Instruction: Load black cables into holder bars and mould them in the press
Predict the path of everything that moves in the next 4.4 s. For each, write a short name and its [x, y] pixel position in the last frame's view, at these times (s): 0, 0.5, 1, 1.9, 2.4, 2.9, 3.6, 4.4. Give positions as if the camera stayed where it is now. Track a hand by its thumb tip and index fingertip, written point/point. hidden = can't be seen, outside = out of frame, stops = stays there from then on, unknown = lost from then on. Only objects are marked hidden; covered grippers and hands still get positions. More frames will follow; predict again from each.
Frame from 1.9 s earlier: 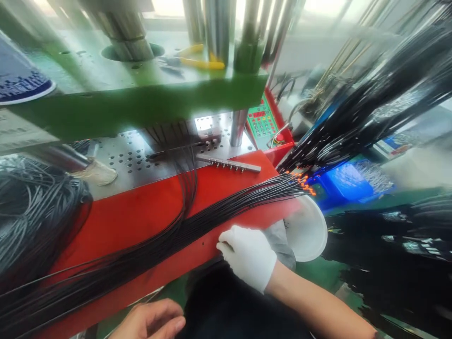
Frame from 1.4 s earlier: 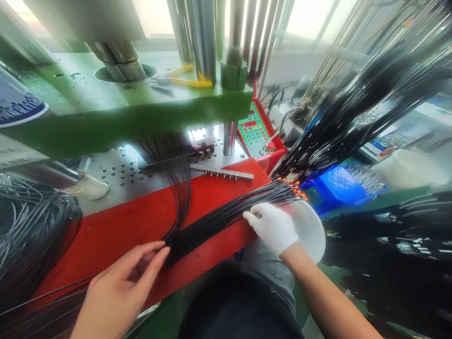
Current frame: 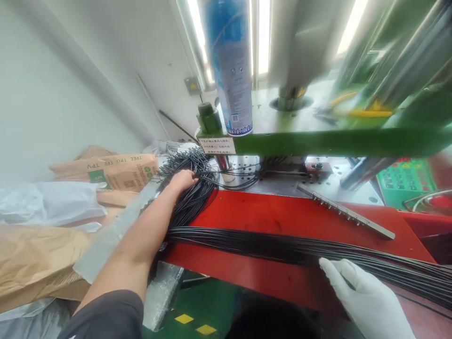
bunch of black cables with orange tips: hidden hidden [287, 228] [288, 228] [332, 237] [402, 230] [420, 260] [398, 295]
bunch of black cables with moulded ends: [247, 177] [262, 179] stops
left hand: [200, 178]/[194, 179] [200, 201]/[198, 193] [210, 222]/[203, 226] [212, 220]/[211, 217] [257, 228]/[255, 224] [375, 228]/[351, 226] [388, 261]/[369, 277] unknown
right hand: [326, 269]/[327, 274] [332, 274]/[333, 273] [336, 274]/[335, 276] [335, 274]/[334, 277] [331, 267]/[331, 275] [351, 280]/[348, 300] [419, 270]/[373, 237] [415, 265]/[376, 256]

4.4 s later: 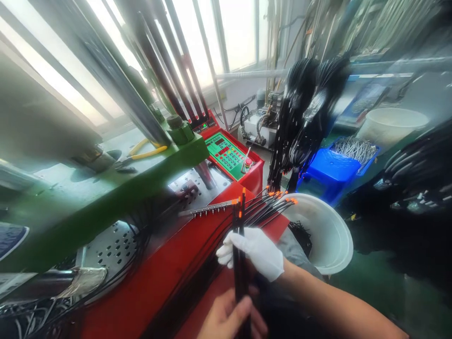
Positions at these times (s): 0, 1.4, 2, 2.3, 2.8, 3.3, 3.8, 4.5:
metal holder bar with pins: [208, 208] [208, 208] [205, 212] [207, 213] [216, 230] [212, 235] [215, 234] [221, 233]
bunch of black cables with orange tips: [240, 264] [210, 269] [180, 279] [184, 284] [195, 289] [214, 294] [220, 290] [214, 290]
right hand: [233, 236]/[226, 245] [207, 245]/[199, 235] [223, 219]/[225, 205] [217, 220]/[223, 212] [219, 233]/[223, 243] [217, 238]/[208, 227] [220, 240]/[212, 228] [226, 236]/[216, 225]

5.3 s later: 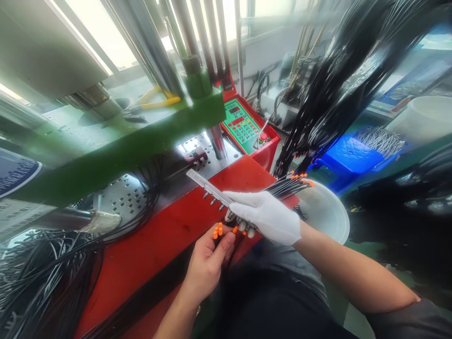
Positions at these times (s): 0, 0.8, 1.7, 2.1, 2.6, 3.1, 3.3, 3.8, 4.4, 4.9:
metal holder bar with pins: [225, 200] [227, 201] [222, 204] [218, 207] [224, 205] [220, 208] [220, 208] [228, 209] [222, 212] [224, 215]
bunch of black cables with orange tips: [224, 248] [220, 245] [221, 250] [225, 252] [217, 250] [216, 252] [220, 253] [217, 256] [216, 258] [221, 261]
left hand: [232, 234]/[232, 244] [225, 226]/[229, 228] [226, 237]/[229, 241] [231, 234]/[236, 238] [212, 230]/[218, 237] [219, 235]/[220, 243] [222, 234]/[223, 238] [205, 225]/[212, 224] [217, 237]/[223, 235] [224, 234]/[227, 241]
right hand: [232, 207]/[220, 197] [234, 207]/[224, 196] [231, 212]/[220, 199] [230, 219]/[218, 204] [234, 230]/[218, 212] [231, 235]/[214, 222] [235, 229]/[214, 210] [229, 233]/[218, 214] [224, 239]/[211, 208] [228, 236]/[215, 211]

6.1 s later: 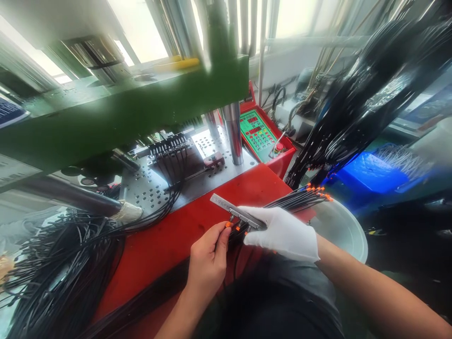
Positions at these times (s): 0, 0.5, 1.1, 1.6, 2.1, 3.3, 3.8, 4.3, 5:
metal holder bar with pins: [244, 215] [242, 210] [223, 217] [228, 215] stops
metal holder bar with pins: [168, 140] [168, 140] [168, 140] [194, 190] [238, 209] [226, 200] [235, 212] [250, 217] [272, 208]
bunch of black cables with orange tips: [239, 252] [235, 246] [225, 240] [232, 246] stops
bunch of black cables with moulded ends: [175, 179] [175, 179] [166, 178] [114, 192] [255, 246] [238, 238] [251, 242] [256, 248] [270, 241]
left hand: [228, 234]/[232, 229] [219, 217]/[220, 211] [171, 166]/[180, 173] [154, 167]/[166, 185] [237, 253]/[261, 242] [196, 205]/[212, 200] [212, 207]/[230, 205] [230, 202]/[249, 206] [262, 246]/[274, 254]
right hand: [247, 240]/[232, 215] [245, 226]/[232, 216] [231, 217]/[232, 220] [224, 172]/[215, 192] [283, 185]/[272, 192] unknown

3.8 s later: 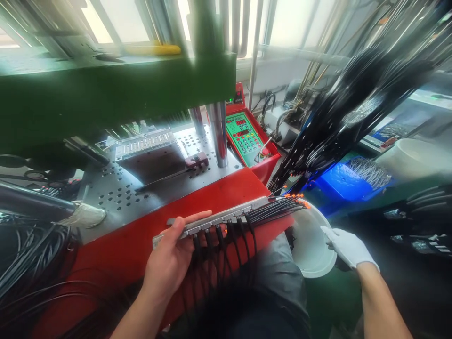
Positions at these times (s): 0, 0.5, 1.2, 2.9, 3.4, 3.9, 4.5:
metal holder bar with pins: [212, 221] [229, 226] [253, 216] hidden hidden [227, 191] [203, 191]
bunch of black cables with moulded ends: [222, 262] [225, 267] [241, 260] [254, 261] [77, 297] outside hidden
left hand: [184, 218]/[207, 214] [208, 211]/[228, 215] [238, 259]/[251, 266] [257, 268]/[252, 296] unknown
right hand: [326, 225]/[327, 236] [267, 228]/[269, 257] [272, 219]/[265, 234] unknown

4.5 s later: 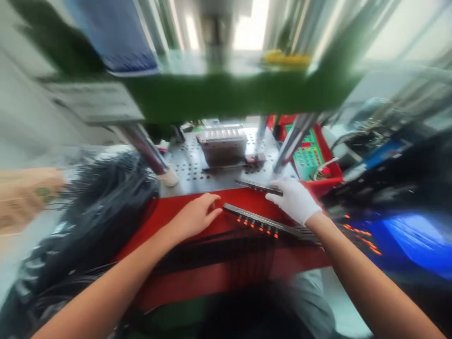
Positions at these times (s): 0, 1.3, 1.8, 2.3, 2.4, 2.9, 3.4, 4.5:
metal holder bar with pins: [258, 218] hidden hidden [221, 135] stops
bunch of black cables with orange tips: [251, 252] hidden [228, 174] [228, 173] [230, 177] [233, 182] [232, 181] [230, 177]

